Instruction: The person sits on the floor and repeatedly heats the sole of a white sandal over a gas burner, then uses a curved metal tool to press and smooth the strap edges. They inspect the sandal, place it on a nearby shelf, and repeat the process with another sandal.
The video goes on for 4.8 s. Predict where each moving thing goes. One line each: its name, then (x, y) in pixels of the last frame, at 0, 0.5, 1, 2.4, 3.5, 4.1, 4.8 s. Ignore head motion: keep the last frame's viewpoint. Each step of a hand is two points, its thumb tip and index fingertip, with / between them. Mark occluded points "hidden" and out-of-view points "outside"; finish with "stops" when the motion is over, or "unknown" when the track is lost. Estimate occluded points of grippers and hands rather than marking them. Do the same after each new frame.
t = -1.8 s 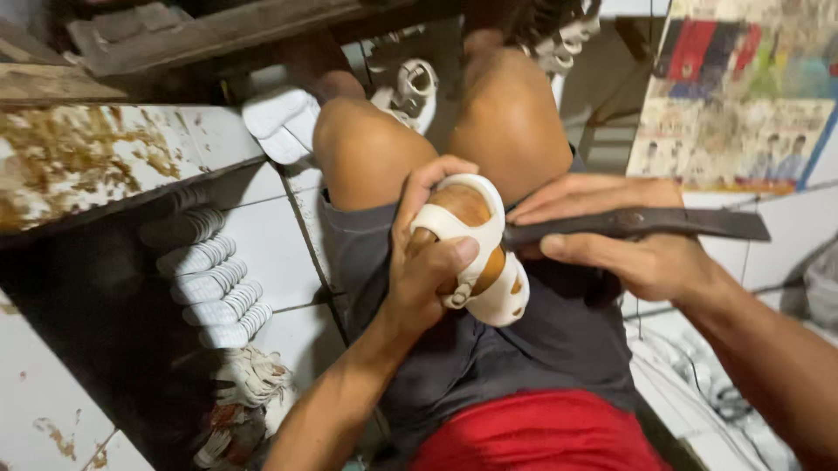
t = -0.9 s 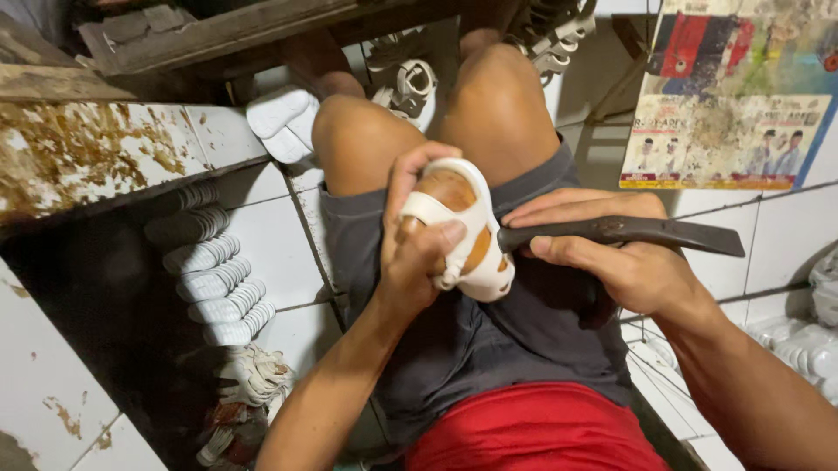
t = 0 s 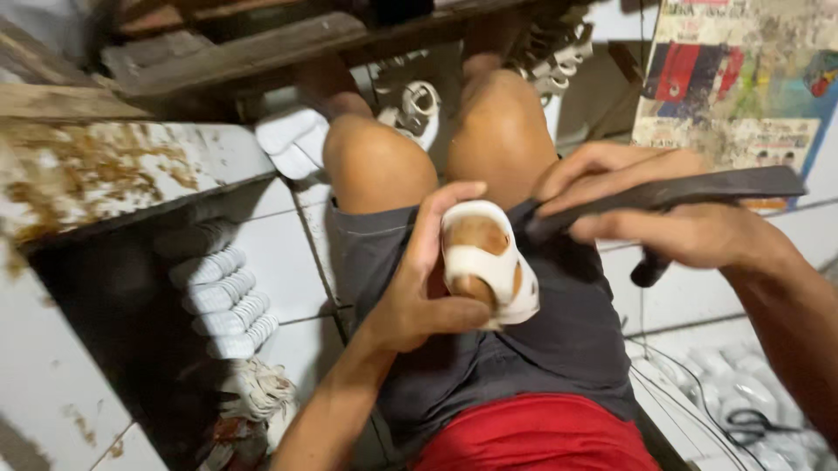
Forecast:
white sandal on a wooden last: (487, 264) (551, 284) (559, 297) (568, 350) (504, 172) (514, 199) (608, 285)
dark curved metal cobbler's hammer: (661, 199) (659, 149) (674, 162) stops
left hand: (495, 307)/(477, 198) (596, 357)/(543, 213) (606, 365)/(582, 236) (515, 305)/(564, 279) (522, 208)/(507, 120) (533, 245)/(526, 141) (638, 336)/(597, 265)
right hand: (585, 218)/(562, 205) (642, 154)/(666, 119) (556, 343)/(604, 270) (591, 410)/(571, 264) (526, 178)/(521, 79) (564, 197)/(538, 105) (586, 301)/(664, 286)

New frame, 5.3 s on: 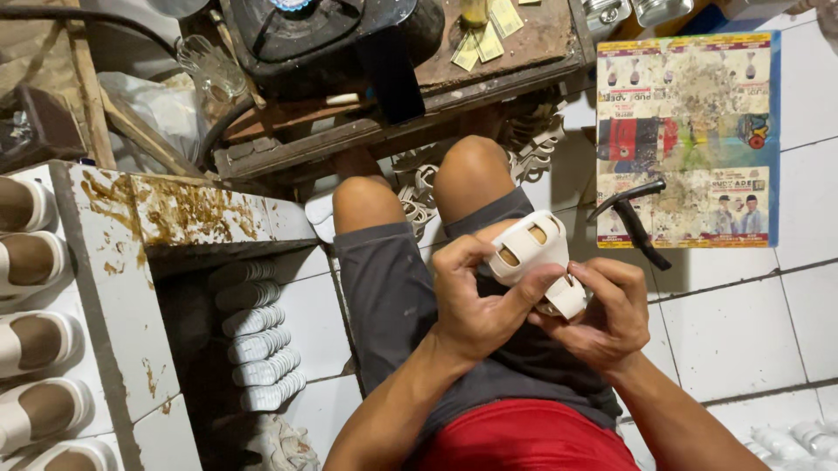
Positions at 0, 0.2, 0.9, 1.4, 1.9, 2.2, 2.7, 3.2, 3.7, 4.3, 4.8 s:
white sandal on a wooden last: (537, 262) (534, 261) (710, 190) (701, 186) (495, 89) (427, 174) (437, 195) (442, 196) (339, 261) (260, 283) outside
left hand: (553, 276)/(491, 244) (542, 262)/(492, 244) (463, 264)/(446, 227) (465, 252)/(461, 227) (426, 116)/(463, 98) (438, 178)/(429, 137) (448, 209)/(438, 164) (446, 209)/(434, 164) (336, 294)/(359, 233) (281, 315)/(224, 253) outside
right hand: (528, 306)/(576, 266) (529, 307)/(573, 265) (702, 191)/(750, 192) (711, 190)/(707, 193) (529, 139)/(489, 135) (485, 167)/(478, 109) (448, 180)/(424, 151) (447, 191)/(435, 158) (398, 240)/(371, 212) (394, 246)/(368, 226) (431, 162)/(420, 154)

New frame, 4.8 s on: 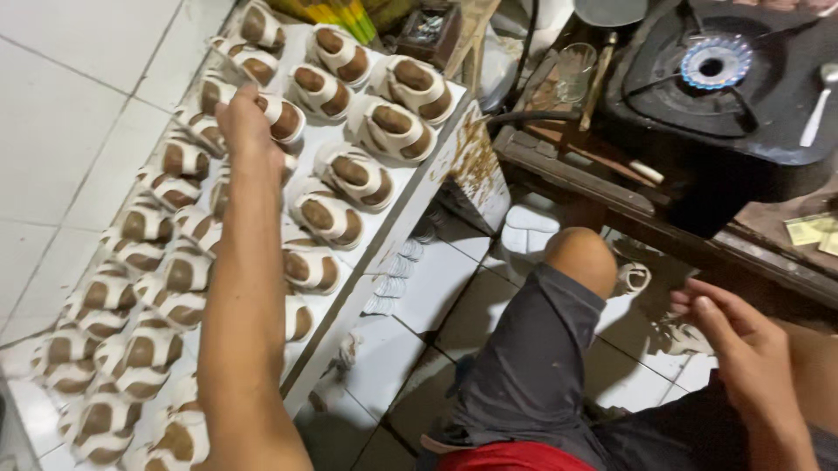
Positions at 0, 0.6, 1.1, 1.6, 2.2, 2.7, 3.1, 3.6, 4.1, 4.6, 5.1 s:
white sandal on a wooden last: (271, 120) (322, 143) (322, 143) hidden hidden hidden hidden hidden hidden hidden hidden
white sandal on a wooden last: hidden hidden hidden (395, 261) (588, 286) (596, 290) (755, 394) outside outside outside outside
left hand: (249, 79)/(245, 76) (273, 167)/(257, 161) (316, 235)/(322, 211) (432, 282)/(476, 245) (584, 281)/(613, 266) (598, 287)/(621, 267) (713, 351)/(727, 296) (548, 235)/(556, 222) (551, 252)/(551, 230) (551, 257)/(546, 234) (550, 248)/(538, 231)
right hand: (702, 301)/(693, 282) (678, 199)/(788, 200) (684, 196)/(780, 195) (739, 201)/(775, 185) (736, 199)/(764, 184) (758, 213)/(782, 206) (817, 395)/(723, 355) outside outside outside outside

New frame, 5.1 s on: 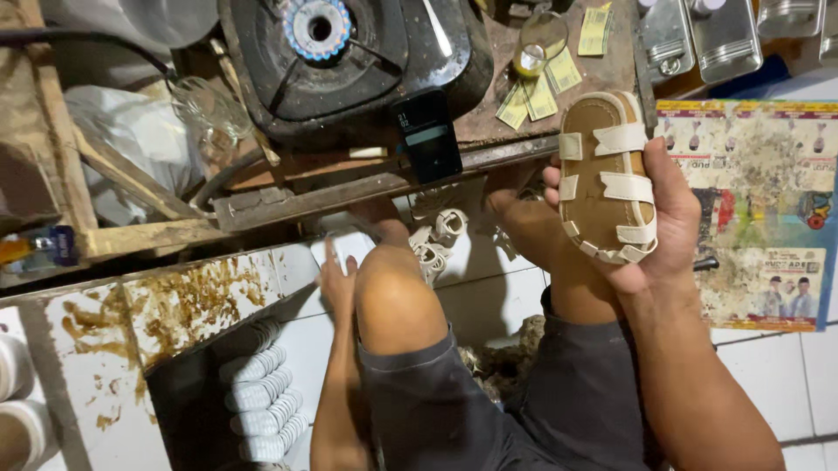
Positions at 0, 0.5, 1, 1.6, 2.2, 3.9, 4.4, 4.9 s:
white sandal on a wooden last: (608, 177) (586, 176) (597, 174) (580, 179) (592, 181) outside outside (363, 15)
white rubber sole: (343, 251) (331, 332) (307, 372) outside outside (435, 254) (391, 256) (407, 224)
left hand: (357, 258)/(337, 248) (307, 324)/(324, 292) (308, 367)/(294, 328) outside outside (438, 263)/(426, 218) (379, 225)/(411, 202) (370, 202)/(401, 171)
right hand: (665, 139)/(588, 127) (635, 138)/(564, 127) (646, 140)/(579, 125) (621, 150)/(563, 131) (656, 143)/(565, 137) outside outside outside

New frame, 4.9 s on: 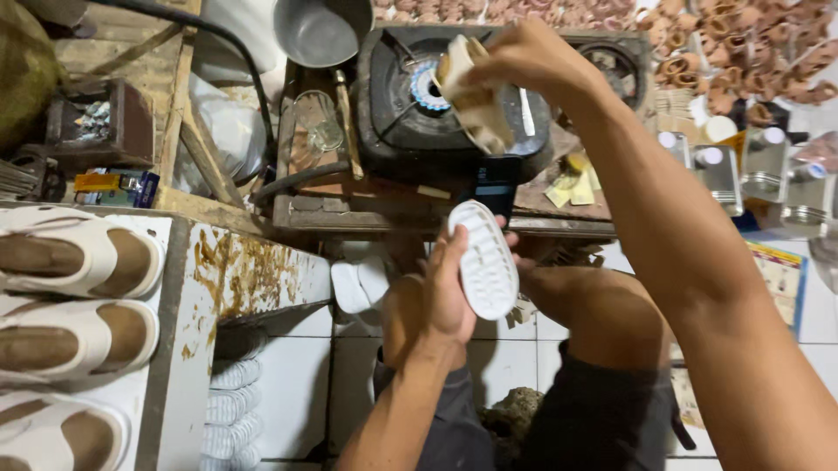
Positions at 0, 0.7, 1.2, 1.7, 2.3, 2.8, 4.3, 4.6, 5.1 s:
white sandal on a wooden last: (474, 94) (616, 409) (564, 422) (552, 416) outside outside outside outside outside
white rubber sole: (483, 259) (541, 389) (534, 390) (524, 387) (536, 455) (531, 470) outside outside outside
left hand: (459, 232)/(485, 216) (499, 361)/(525, 304) (514, 408)/(523, 344) (505, 401)/(518, 350) outside/(530, 422) outside/(526, 441) outside/(524, 466) outside outside
right hand: (477, 79)/(484, 76) (613, 432)/(622, 353) (535, 459)/(593, 388) (526, 454)/(575, 382) outside outside outside outside outside

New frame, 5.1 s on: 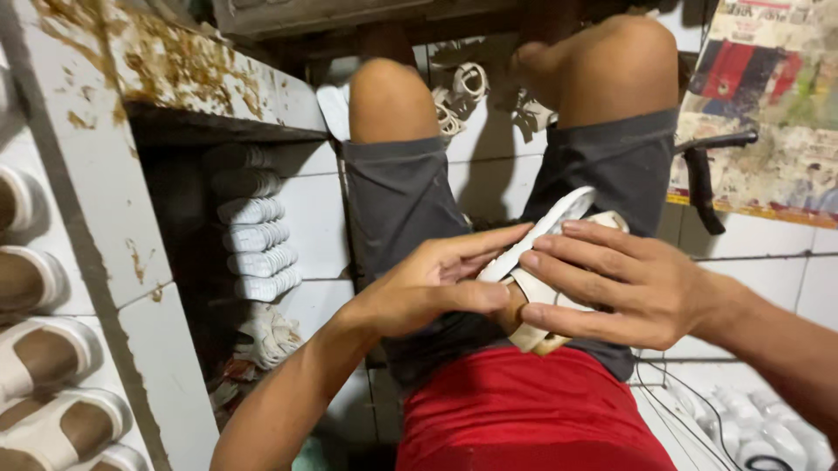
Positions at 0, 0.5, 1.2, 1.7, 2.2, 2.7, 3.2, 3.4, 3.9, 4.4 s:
white sandal on a wooden last: (557, 288) (599, 351) (553, 342) (553, 343) (496, 263) (484, 226) (532, 78) (522, 77) (523, 159) (505, 238)
white rubber sole: (537, 235) (572, 314) (545, 294) (541, 305) (529, 234) (514, 204) (532, 94) (521, 94) (526, 154) (531, 213)
left hand: (488, 284)/(523, 235) (551, 364)/(581, 286) (503, 305)/(536, 292) (544, 359)/(543, 303) (481, 236)/(482, 182) (479, 206)/(482, 129) (532, 121)/(529, 17) (532, 108)/(520, 33) (572, 228)/(555, 153) (478, 237)/(494, 168)
right hand: (559, 321)/(537, 298) (625, 348)/(636, 289) (557, 349)/(585, 295) (551, 342)/(591, 278) (570, 303)/(584, 225) (533, 289)/(521, 205) (555, 106)/(603, 45) (548, 108)/(568, 62) (580, 165)/(525, 165) (551, 237)/(551, 173)

